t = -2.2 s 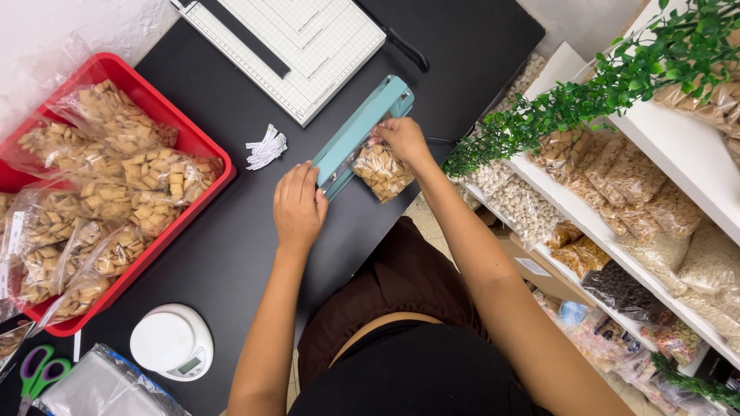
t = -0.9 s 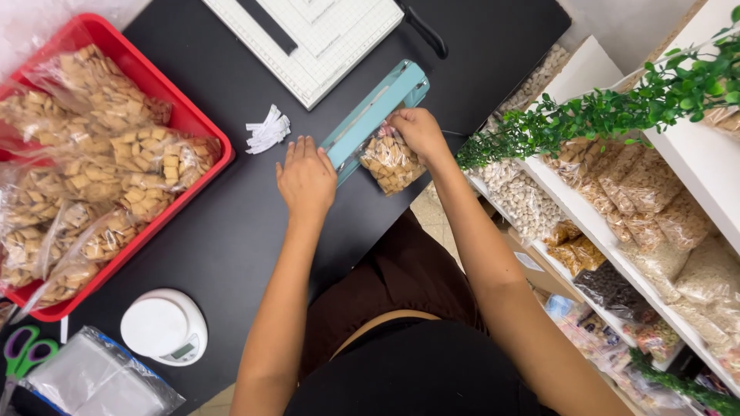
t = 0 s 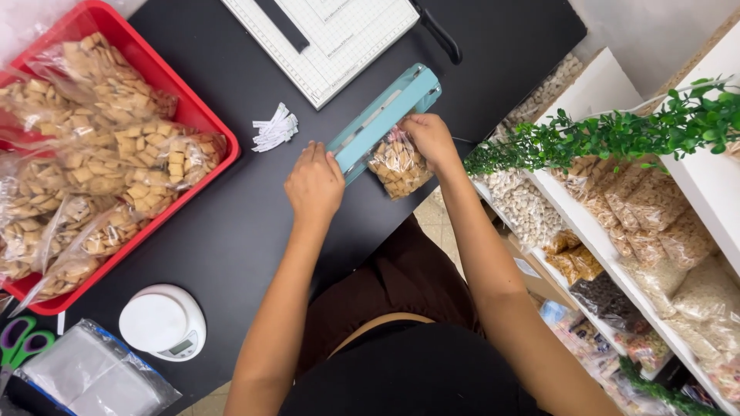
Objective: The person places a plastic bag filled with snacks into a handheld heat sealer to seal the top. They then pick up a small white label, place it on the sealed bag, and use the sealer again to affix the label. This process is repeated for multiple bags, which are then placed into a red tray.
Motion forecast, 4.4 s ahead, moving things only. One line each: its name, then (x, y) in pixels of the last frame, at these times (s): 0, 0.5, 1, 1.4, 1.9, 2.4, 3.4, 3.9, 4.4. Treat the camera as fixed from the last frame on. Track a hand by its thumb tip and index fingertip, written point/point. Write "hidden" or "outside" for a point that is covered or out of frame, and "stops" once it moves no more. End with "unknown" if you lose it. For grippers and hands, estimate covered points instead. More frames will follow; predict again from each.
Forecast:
clear bag of square snacks: (399, 164) (399, 159) (396, 177) (358, 242) (274, 268) outside outside stops
teal heat sealer: (382, 121) (380, 120) (380, 135) (373, 140) stops
left hand: (329, 153)/(321, 146) (334, 155)/(323, 145) (330, 156)/(333, 141) (332, 250)/(334, 237) (238, 285)/(242, 275) outside (42, 162)/(28, 160) (35, 199)/(3, 180) (122, 217)/(130, 208)
right hand: (403, 128)/(400, 129) (400, 123)/(399, 122) (396, 147)/(391, 148) (359, 218)/(356, 226) (331, 249)/(319, 241) (360, 247)/(351, 248) (353, 252)/(345, 253) (358, 255)/(350, 256) (357, 261)/(348, 262)

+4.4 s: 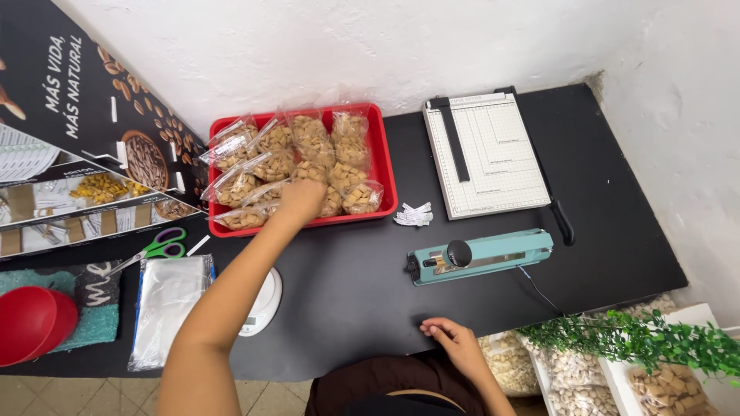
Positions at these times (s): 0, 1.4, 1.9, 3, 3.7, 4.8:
clear bag of square snacks: (326, 202) (429, 295) (433, 304) (454, 294) (470, 285) (489, 277)
left hand: (313, 198)/(317, 197) (431, 315)/(425, 271) (423, 278)/(428, 280) (437, 276)/(438, 259) (477, 269)/(486, 260) (476, 234)/(495, 226)
right hand: (432, 327)/(422, 326) (413, 328)/(431, 279) (429, 322)/(437, 281) (485, 274)/(476, 271) (492, 259)/(487, 256) (493, 288)/(497, 274)

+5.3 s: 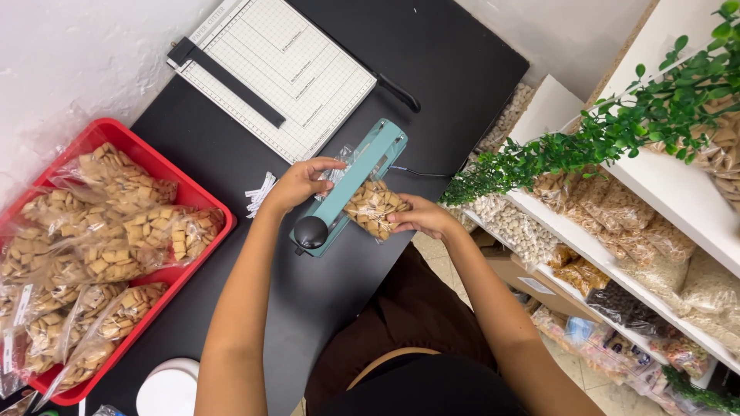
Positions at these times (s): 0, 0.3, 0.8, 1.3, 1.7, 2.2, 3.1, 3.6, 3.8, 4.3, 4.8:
clear bag of square snacks: (373, 208) (375, 208) (379, 205) (376, 206) (376, 204) (374, 204) (375, 205) (375, 198) (354, 204) (353, 228) (337, 274)
teal heat sealer: (351, 186) (351, 186) (345, 184) (353, 180) (353, 178) (351, 178) (354, 170) (350, 182) stops
left hand: (330, 186)/(344, 166) (331, 186)/(344, 166) (330, 185)/(342, 165) (329, 183)/(342, 164) (329, 182)/(342, 164) (328, 183)/(342, 164) (329, 182)/(345, 164) (327, 179)/(341, 160) (324, 183)/(340, 164) (317, 223)/(326, 200) (332, 273)/(328, 266)
right hand: (384, 220)/(381, 201) (402, 193)/(410, 173) (299, 255)/(286, 215) (294, 259)/(284, 229) (292, 258)/(283, 230) (291, 256)/(281, 228) (295, 266)/(291, 234) (295, 249)/(286, 221) (334, 238)/(347, 197) (361, 246)/(369, 213) (351, 269)/(352, 240)

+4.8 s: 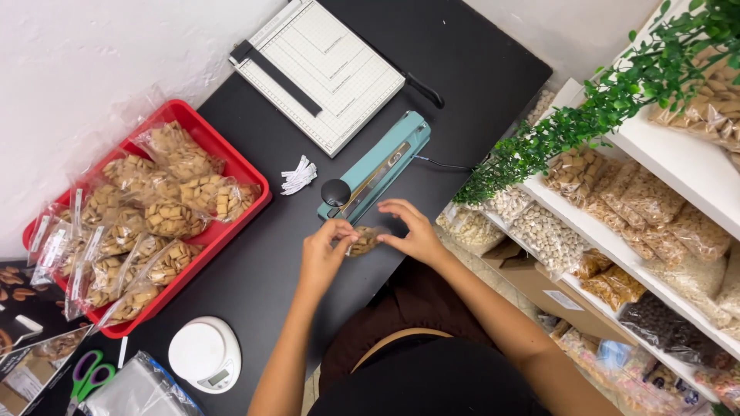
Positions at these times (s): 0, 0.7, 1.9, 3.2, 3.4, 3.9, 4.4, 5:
clear bag of square snacks: (362, 240) (350, 236) (376, 267) (365, 251) (356, 245) (364, 239) (356, 232) (352, 238)
small white label strip: hidden hidden hidden (294, 196) (306, 221) (346, 224) (347, 220) (345, 240)
left hand: (358, 238)/(354, 231) (290, 193)/(291, 191) (294, 182)/(297, 180) (293, 205)/(305, 199) (305, 235)/(319, 248) (349, 240)/(349, 235) (337, 236)/(340, 230) (343, 245)/(339, 231)
right hand: (376, 238)/(379, 209) (361, 223)/(361, 223) (398, 254)/(398, 250) (382, 256)/(385, 258) (366, 239)/(369, 241) (372, 220)/(370, 225) (361, 212)/(356, 211) (352, 237)/(351, 235)

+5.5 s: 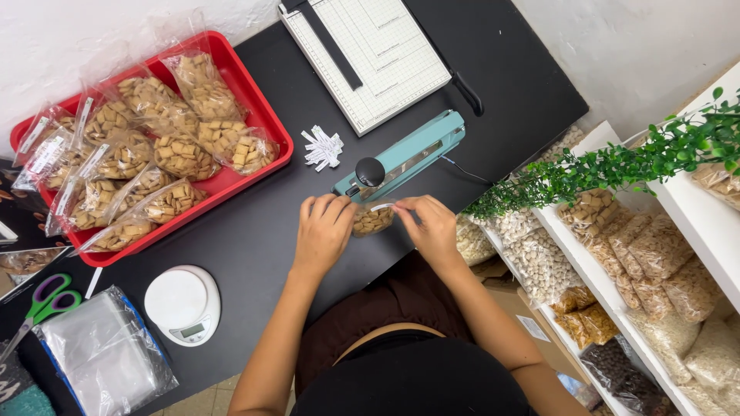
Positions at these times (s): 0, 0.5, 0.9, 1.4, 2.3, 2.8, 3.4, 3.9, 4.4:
right hand: (395, 206)/(394, 206) (385, 202)/(386, 206) (375, 209)/(376, 209) (375, 208)/(370, 205) (380, 213)/(373, 208) (380, 218)/(366, 210) (389, 209)/(380, 202) (386, 208)/(383, 206) (390, 215)/(388, 207)

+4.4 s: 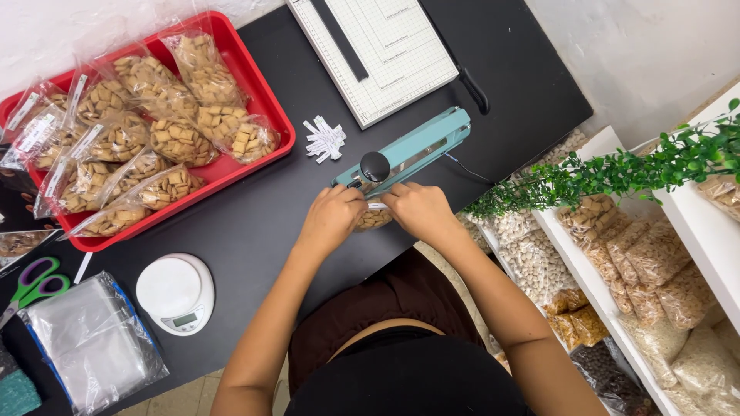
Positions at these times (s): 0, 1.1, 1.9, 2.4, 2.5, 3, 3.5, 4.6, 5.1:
left hand: (364, 210)/(363, 212) (365, 208)/(364, 209) (367, 208)/(365, 210) (369, 212)/(369, 206) (370, 209)/(368, 208) (369, 205)/(365, 209) (370, 206)/(365, 209) (367, 209)/(367, 208) (361, 208)/(356, 190)

